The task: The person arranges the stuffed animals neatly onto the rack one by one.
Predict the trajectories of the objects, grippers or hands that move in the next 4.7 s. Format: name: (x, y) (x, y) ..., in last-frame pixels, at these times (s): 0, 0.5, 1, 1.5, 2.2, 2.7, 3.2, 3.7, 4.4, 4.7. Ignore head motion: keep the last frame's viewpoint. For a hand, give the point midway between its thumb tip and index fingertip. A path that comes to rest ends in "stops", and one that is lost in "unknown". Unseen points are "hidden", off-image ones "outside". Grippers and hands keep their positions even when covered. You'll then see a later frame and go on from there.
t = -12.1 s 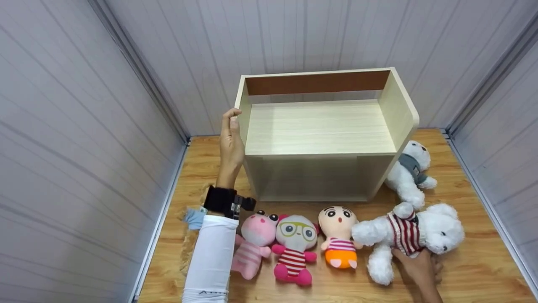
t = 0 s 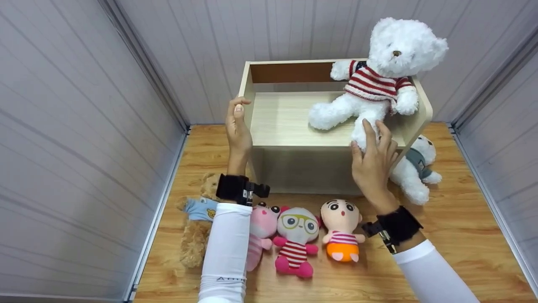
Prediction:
white teddy bear in grey-green shirt: (414, 166) (414, 166) (414, 166) (414, 166) (414, 166) (411, 167) (413, 172) (412, 178) (405, 191) (402, 196)
right hand: (356, 129) (368, 131) (375, 137) (418, 155) (425, 173) (416, 187) (413, 199) (413, 207) unknown

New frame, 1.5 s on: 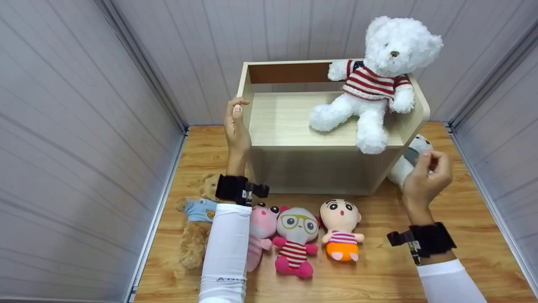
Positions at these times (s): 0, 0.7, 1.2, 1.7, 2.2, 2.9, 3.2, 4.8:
white teddy bear in grey-green shirt: (409, 160) (409, 160) (413, 164) (414, 167) (413, 173) (407, 185) (405, 191) (404, 188)
right hand: (421, 154) (423, 164) (415, 177) (412, 189) (413, 196) unknown

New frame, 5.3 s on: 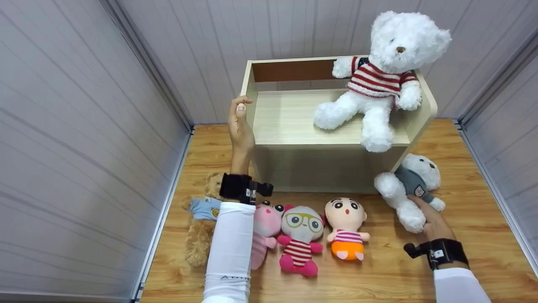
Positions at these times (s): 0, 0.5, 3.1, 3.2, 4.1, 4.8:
white teddy bear in grey-green shirt: (410, 188) (409, 192) hidden (362, 200) (354, 172) (354, 164)

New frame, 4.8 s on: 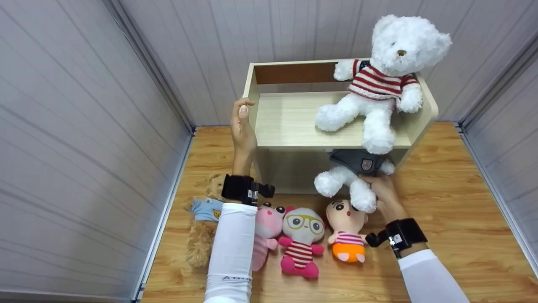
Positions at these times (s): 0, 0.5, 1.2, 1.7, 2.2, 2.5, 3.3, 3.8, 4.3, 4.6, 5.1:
right hand: (358, 171) (363, 171) (363, 172) (357, 179) (346, 188) (346, 189) (344, 181) (348, 185) (348, 193) (340, 205) (337, 213)

